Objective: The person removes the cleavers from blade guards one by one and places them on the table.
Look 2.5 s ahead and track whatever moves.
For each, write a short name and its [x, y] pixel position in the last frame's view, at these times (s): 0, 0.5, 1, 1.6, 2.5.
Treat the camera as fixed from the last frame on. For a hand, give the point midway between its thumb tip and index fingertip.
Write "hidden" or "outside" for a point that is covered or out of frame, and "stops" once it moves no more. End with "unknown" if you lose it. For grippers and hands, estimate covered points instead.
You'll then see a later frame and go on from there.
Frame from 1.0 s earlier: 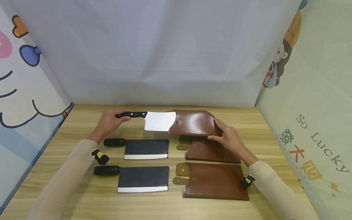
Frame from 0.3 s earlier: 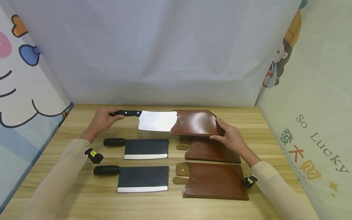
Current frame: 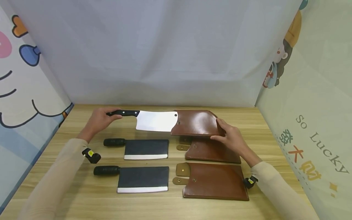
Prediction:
silver cleaver with black handle: [146, 119] [142, 117] [140, 118] [141, 122] [140, 125]
brown leather blade guard: [197, 123] [202, 120] [206, 118] [208, 120] [205, 122]
right hand: [210, 126] [215, 124] stops

